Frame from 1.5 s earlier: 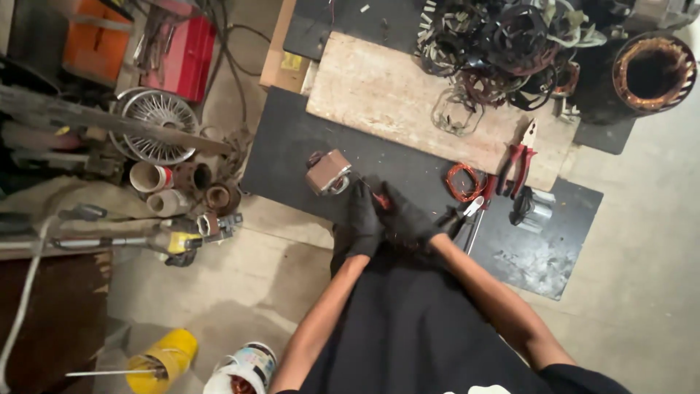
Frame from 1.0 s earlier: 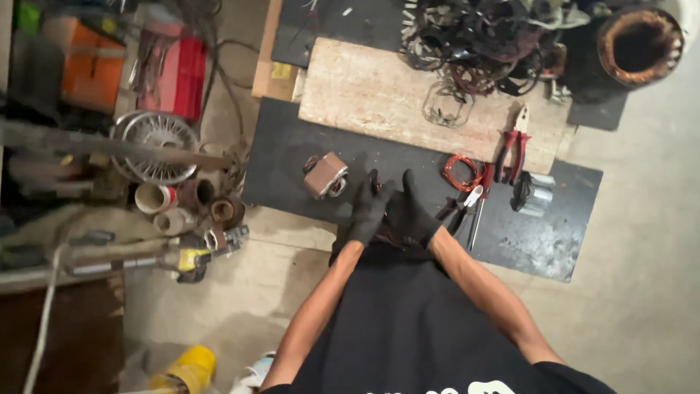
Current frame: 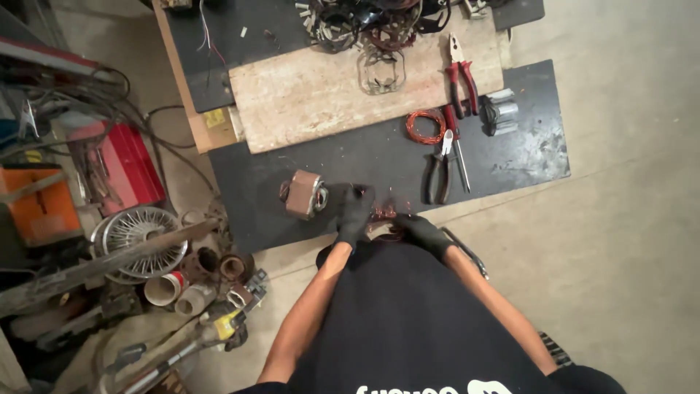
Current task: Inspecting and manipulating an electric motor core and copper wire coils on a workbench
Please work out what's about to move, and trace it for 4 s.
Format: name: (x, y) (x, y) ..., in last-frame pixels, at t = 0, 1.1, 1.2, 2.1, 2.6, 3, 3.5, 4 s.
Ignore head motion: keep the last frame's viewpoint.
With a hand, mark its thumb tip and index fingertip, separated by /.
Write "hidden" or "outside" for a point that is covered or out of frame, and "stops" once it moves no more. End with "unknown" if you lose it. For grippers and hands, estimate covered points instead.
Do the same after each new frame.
copper wire coil: (383, 214) (361, 193) (366, 195) (362, 186) (376, 178) (372, 191) (372, 186) (381, 184)
left hand: (370, 185)/(363, 192) (382, 195)/(353, 168) (387, 207)/(355, 171) (341, 165)/(357, 182) (355, 176)/(343, 166) (369, 172)/(369, 175) (365, 181)/(356, 189) (378, 185)/(367, 189)
right hand: (388, 214)/(390, 219) (359, 179)/(358, 192) (360, 170)/(358, 183) (351, 206)/(360, 193) (364, 197)/(362, 190) (373, 178)/(369, 184) (362, 187)/(363, 194) (385, 174)/(378, 177)

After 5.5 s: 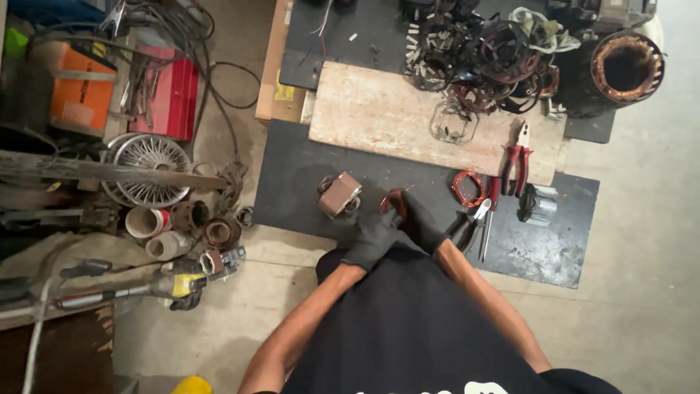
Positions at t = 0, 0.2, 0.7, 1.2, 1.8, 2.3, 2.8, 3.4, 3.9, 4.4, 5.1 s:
copper wire coil: (394, 205) (384, 206) (363, 217) (358, 239) (371, 228) (381, 220) (385, 211) (378, 202) (377, 200) (395, 203) (402, 204)
copper wire coil: (468, 188) (468, 188) (468, 188) (468, 188) (468, 188) (468, 188) (468, 188) (468, 188) (430, 196) (408, 203) hidden
left hand: (403, 223)/(392, 220) (395, 221)/(388, 219) (383, 248)/(380, 236) (364, 230)/(366, 235) (368, 216)/(371, 224) (366, 215)/(369, 220) (379, 226)/(368, 205) (364, 188)/(357, 188) (356, 182)/(358, 184) (387, 188)/(399, 206) (389, 203)/(386, 196)
right hand: (401, 181)/(390, 189) (382, 200)/(382, 208) (366, 209)/(363, 214) (361, 221)/(358, 229) (372, 225)/(380, 231) (371, 210)/(380, 210) (401, 199)/(399, 187) (384, 224)/(381, 205) (416, 205)/(442, 185) (402, 199)/(416, 191) (400, 201)/(408, 197)

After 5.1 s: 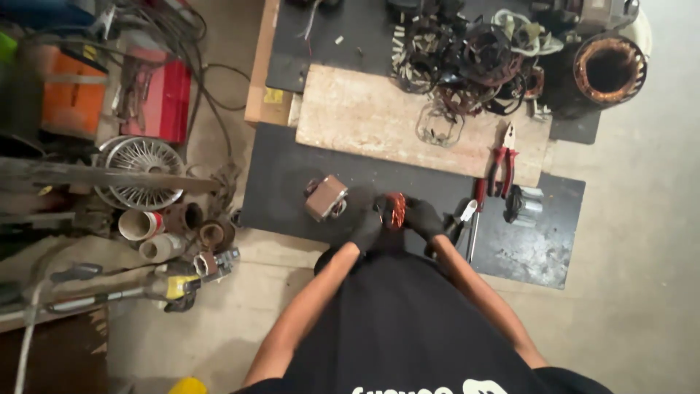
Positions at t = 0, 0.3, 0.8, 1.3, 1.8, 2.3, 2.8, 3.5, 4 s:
copper wire coil: (395, 210) (393, 205) (389, 209) (387, 213) (392, 213) (389, 213) (391, 204) (392, 199) (393, 195)
left hand: (382, 209)/(379, 202) (385, 201)/(380, 192) (399, 206)/(377, 191) (390, 211)/(383, 224) (395, 209)/(390, 206) (395, 190)/(396, 200) (385, 192)/(390, 192) (383, 163)/(383, 181) (394, 189)/(385, 169)
right hand: (392, 208)/(400, 203) (403, 197)/(393, 194) (391, 202)/(392, 189) (387, 208)/(388, 198) (392, 204)/(393, 194) (389, 207)/(393, 192) (398, 194)/(398, 193) (397, 167)/(389, 187) (395, 171)/(393, 178)

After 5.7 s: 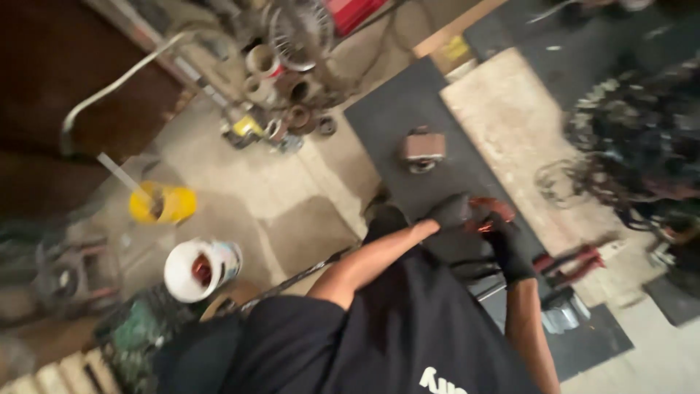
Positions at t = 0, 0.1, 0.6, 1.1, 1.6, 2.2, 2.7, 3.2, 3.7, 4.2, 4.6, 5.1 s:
copper wire coil: (488, 213) (469, 213) (459, 203) (438, 210) (438, 197) (431, 207) (451, 200) (443, 201) (447, 213) (461, 198) stops
left hand: (474, 211)/(469, 209) (456, 207)/(452, 202) (440, 202)/(444, 195) (440, 206)/(438, 198) (425, 189)/(436, 170) (434, 207)/(442, 183) (449, 187)/(455, 171) (445, 208)/(453, 180) (453, 201)/(456, 192) (439, 212)/(444, 184) (403, 190)/(414, 185) (371, 128)/(370, 127)
right hand: (478, 220)/(479, 216) (465, 206)/(462, 202) (461, 195)/(463, 190) (450, 187)/(437, 200) (462, 180)/(443, 188) (455, 190)/(449, 213) (472, 191)/(460, 212) (464, 192)/(456, 211) (466, 199)/(455, 209) (487, 200)/(501, 207) (486, 223)/(491, 227) (413, 182)/(423, 177)

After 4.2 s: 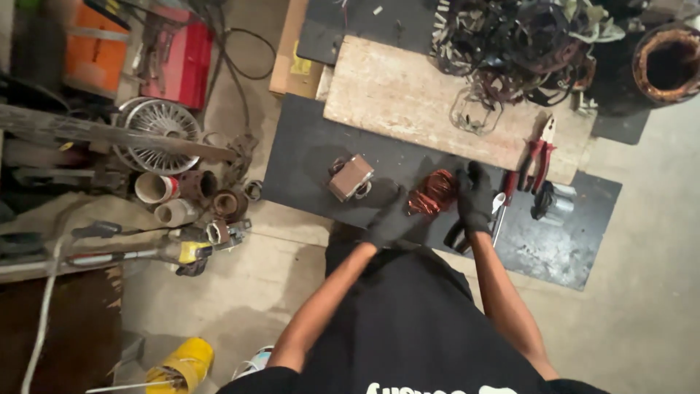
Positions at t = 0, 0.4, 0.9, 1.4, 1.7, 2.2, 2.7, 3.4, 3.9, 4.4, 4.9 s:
left hand: (429, 216)/(414, 186) (384, 216)/(389, 203) (316, 178)/(314, 177) (328, 180)/(331, 180) (315, 164)/(324, 156) (325, 172)/(333, 168) (318, 166)/(334, 167) (333, 154)/(333, 162) (336, 163)/(326, 163) (336, 179)/(338, 172) (337, 184)/(338, 175)
right hand: (457, 168)/(471, 162) (474, 198)/(479, 195) (388, 207)/(394, 196) (383, 175)/(393, 179) (378, 183)/(384, 179) (428, 181)/(429, 177) (376, 186)/(378, 182) (370, 178)/(373, 176) (366, 178)/(371, 175) (381, 200)/(386, 192) (361, 184)/(367, 178)

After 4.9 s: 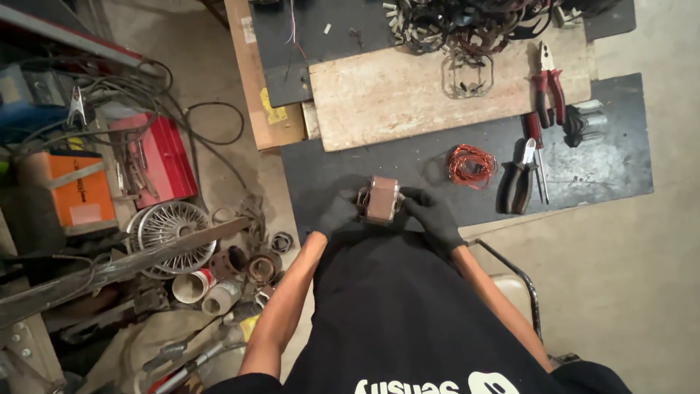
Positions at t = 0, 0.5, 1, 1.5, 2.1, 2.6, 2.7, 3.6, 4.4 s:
left hand: (371, 208)/(367, 199) (355, 183)/(354, 189) (364, 194)/(359, 194) (354, 194)/(350, 196) (365, 201)/(368, 203) (369, 191)/(361, 192) (370, 188)/(359, 190) (368, 207)/(372, 197) (366, 193)/(357, 197)

